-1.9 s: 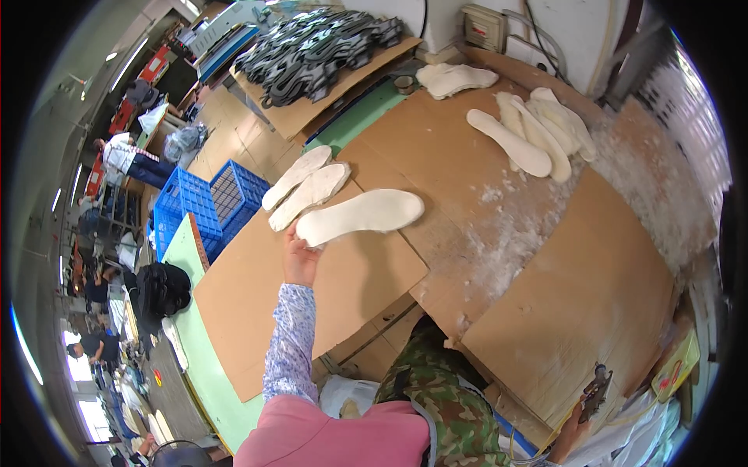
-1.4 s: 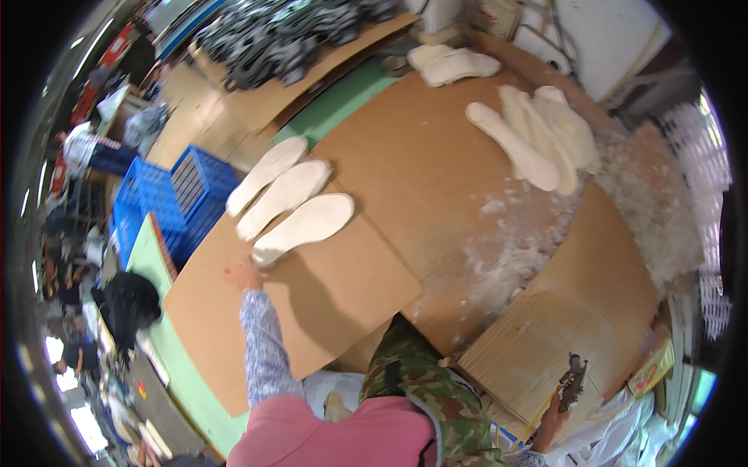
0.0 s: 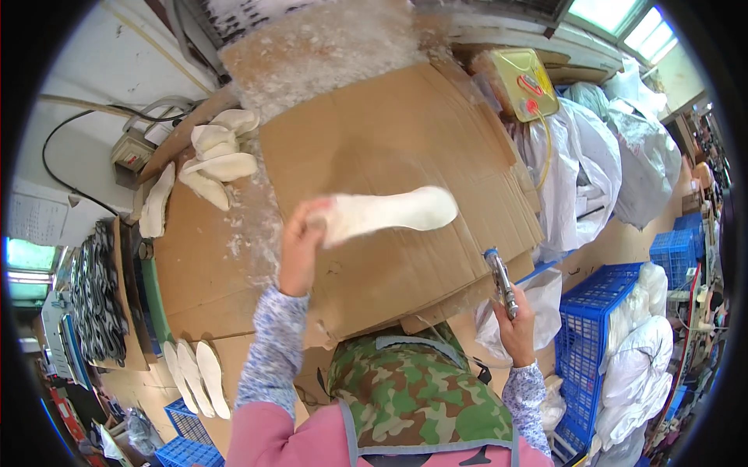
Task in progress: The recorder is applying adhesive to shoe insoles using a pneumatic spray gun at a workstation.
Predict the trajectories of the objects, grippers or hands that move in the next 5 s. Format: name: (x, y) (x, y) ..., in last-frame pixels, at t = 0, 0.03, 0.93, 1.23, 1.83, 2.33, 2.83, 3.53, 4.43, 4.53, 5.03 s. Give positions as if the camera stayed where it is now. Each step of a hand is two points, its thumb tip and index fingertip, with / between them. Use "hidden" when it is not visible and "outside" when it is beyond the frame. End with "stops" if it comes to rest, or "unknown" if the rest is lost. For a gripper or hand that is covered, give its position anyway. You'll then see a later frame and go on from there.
metal spray gun with blue nozzle: (501, 283) (500, 281) (496, 267) (494, 263) (459, 268) (409, 279) (379, 306) (431, 273) (480, 254) (475, 257) (456, 266)
plain white insole: (386, 212) (392, 216) (396, 237) (401, 238) (404, 231) (401, 235) stops
left hand: (318, 225)/(328, 198) (323, 241)/(333, 217) (437, 245)/(438, 209) (450, 252)/(457, 218) (365, 269)/(374, 245) (336, 275)/(328, 254) (344, 272)/(336, 261) stops
right hand: (497, 305)/(505, 286) (496, 305)/(504, 285) (490, 291)/(499, 269) (488, 291)/(497, 269) (461, 293)/(465, 267) (432, 306)/(415, 274) (409, 322)/(392, 298) (440, 295)/(441, 274) (481, 276)/(486, 262) (477, 280)/(482, 266) (460, 290)/(462, 274)

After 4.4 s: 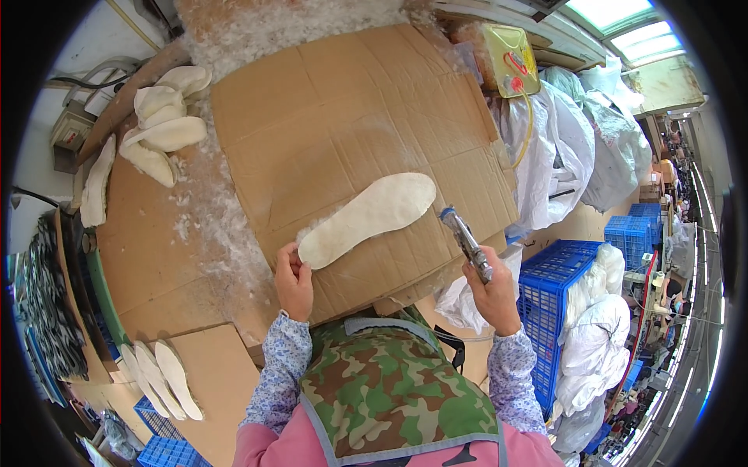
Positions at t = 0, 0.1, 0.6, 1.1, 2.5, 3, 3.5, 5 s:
metal spray gun with blue nozzle: (466, 244) (461, 247) (440, 256) (416, 274) (499, 207) (478, 172) (502, 166) (502, 240)
plain white insole: (367, 217) (367, 217) (369, 217) (368, 217) (347, 224) (194, 313) (227, 348) hidden
left hand: (304, 264)/(296, 246) (305, 264)/(296, 247) (305, 264)/(297, 246) (306, 263)/(298, 247) (288, 268)/(283, 237) (203, 401)/(182, 386) (221, 419)/(220, 417) (154, 180)/(150, 174)
right hand: (467, 267)/(472, 253) (463, 272)/(467, 257) (446, 283)/(448, 266) (424, 297)/(427, 280) (493, 236)/(497, 220) (469, 188)/(481, 160) (494, 180)/(506, 161) (487, 265)/(490, 249)

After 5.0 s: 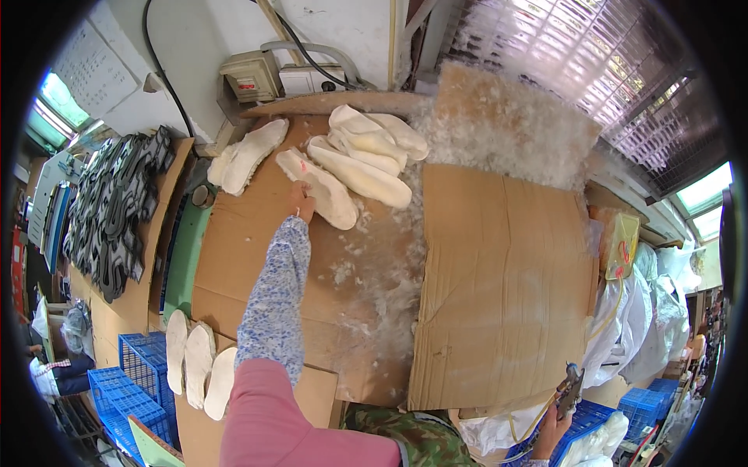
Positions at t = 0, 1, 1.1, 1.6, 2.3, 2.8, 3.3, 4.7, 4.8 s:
metal spray gun with blue nozzle: (569, 390) (544, 392) (542, 389) (526, 390) (531, 396) (535, 409) (548, 416) (479, 417) (478, 419)
white insole with red stamp: (318, 188) (513, 343) (513, 343) (500, 340) (493, 335) (491, 363) (483, 356) (492, 360) (492, 361)
left hand: (306, 196)/(305, 187) (503, 383)/(510, 375) (508, 367)/(515, 361) (467, 333)/(479, 321) (451, 310)/(456, 292) (434, 379)/(443, 353) (505, 381)/(530, 363) (443, 375)/(445, 354) (442, 375)/(443, 354)
right hand: (552, 404)/(558, 394) (541, 413)/(551, 391) (539, 410)/(548, 388) (524, 409)/(534, 389) (526, 415)/(539, 397) (527, 427)/(542, 408) (533, 429)/(549, 417) (487, 433)/(490, 414) (486, 435)/(489, 416)

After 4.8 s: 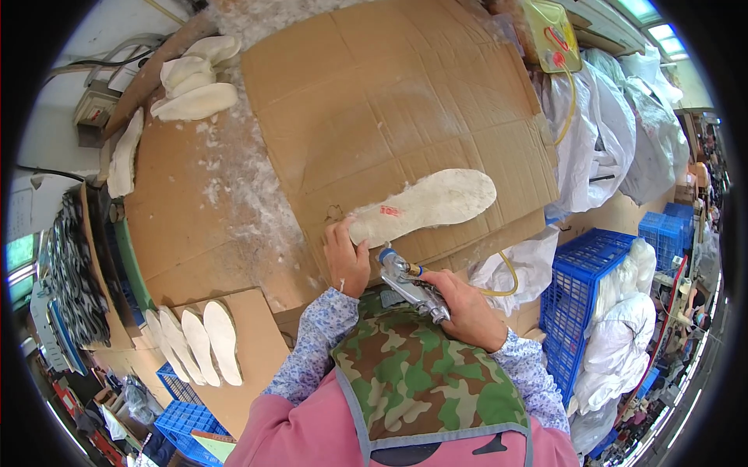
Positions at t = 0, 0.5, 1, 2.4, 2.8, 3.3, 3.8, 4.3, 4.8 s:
metal spray gun with blue nozzle: (411, 286) (462, 264) (501, 247) (401, 288) (431, 276) (481, 259) (530, 241) (553, 188) (502, 164)
white insole with red stamp: (422, 205) (421, 205) (422, 205) (420, 205) (420, 205) (420, 206) (425, 203) (294, 299) (250, 328)
left hand: (363, 243)/(350, 218) (361, 243)/(349, 217) (357, 245)/(346, 221) (354, 242)/(342, 219) (354, 243)/(342, 216) (349, 242)/(338, 218) (349, 238)/(341, 215) (270, 343)/(238, 310) (268, 384)/(255, 377)
right hand: (436, 305)/(424, 278) (470, 288)/(472, 263) (500, 272)/(507, 253) (434, 308)/(417, 281) (453, 301)/(441, 271) (482, 281)/(488, 266) (524, 262)/(531, 247) (548, 211)/(544, 200) (505, 189)/(500, 177)

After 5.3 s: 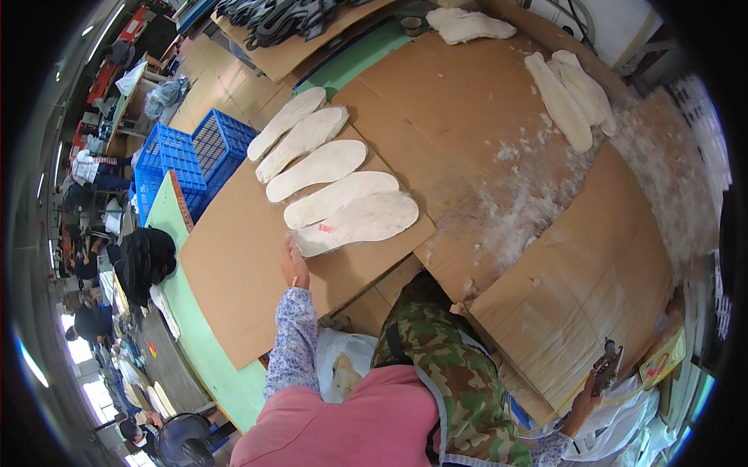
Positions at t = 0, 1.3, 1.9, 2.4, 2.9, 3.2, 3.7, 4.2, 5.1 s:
metal spray gun with blue nozzle: (607, 368) (569, 408) (568, 412) (561, 396) (555, 362) (542, 341) (546, 344) (569, 352) (599, 356)
white insole with red stamp: (560, 102) (555, 117) (653, 273) (577, 309) stops
left hand: (295, 245)/(288, 234) (533, 78)/(539, 74) (644, 244)/(655, 247) (512, 311)/(530, 309) (523, 287)/(527, 270) (524, 283)/(528, 266) (523, 288)/(530, 269) (523, 291)/(537, 280) (522, 291)/(537, 282)
right hand: (591, 377)/(593, 374) (560, 409)/(566, 408) (552, 418)/(567, 413) (547, 407)/(565, 400) (545, 384)/(563, 363) (535, 371)/(554, 341) (539, 373)/(556, 347) (562, 367)/(573, 358) (589, 369)/(596, 365)

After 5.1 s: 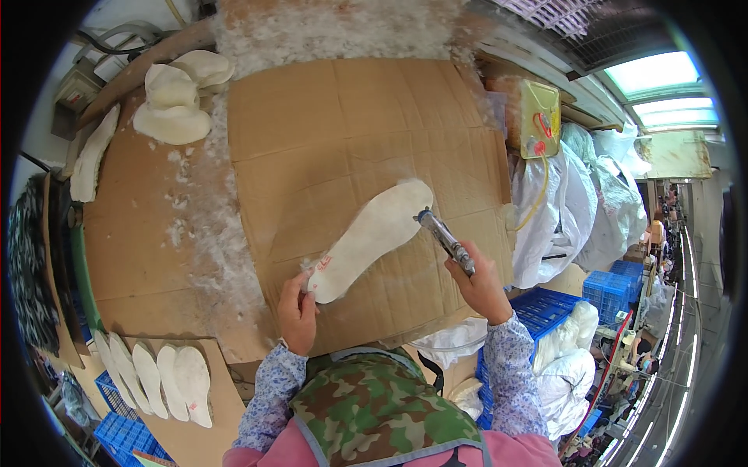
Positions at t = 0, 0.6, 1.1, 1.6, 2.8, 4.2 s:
metal spray gun with blue nozzle: (446, 242) (451, 261) (437, 296) (472, 271) (435, 242) (437, 257)
white insole with red stamp: (369, 238) (369, 239) (368, 238) (370, 235) (211, 433) (221, 378)
left hand: (308, 296)/(308, 274) (308, 294)/(295, 267) (308, 293)/(293, 266) (310, 291)/(303, 272) (205, 463)/(187, 442) (153, 316)/(136, 302)
right hand: (449, 265)/(453, 251) (452, 284)/(457, 272) (441, 314)/(446, 299) (468, 295)/(473, 280) (438, 270)/(434, 251) (438, 286)/(433, 268)

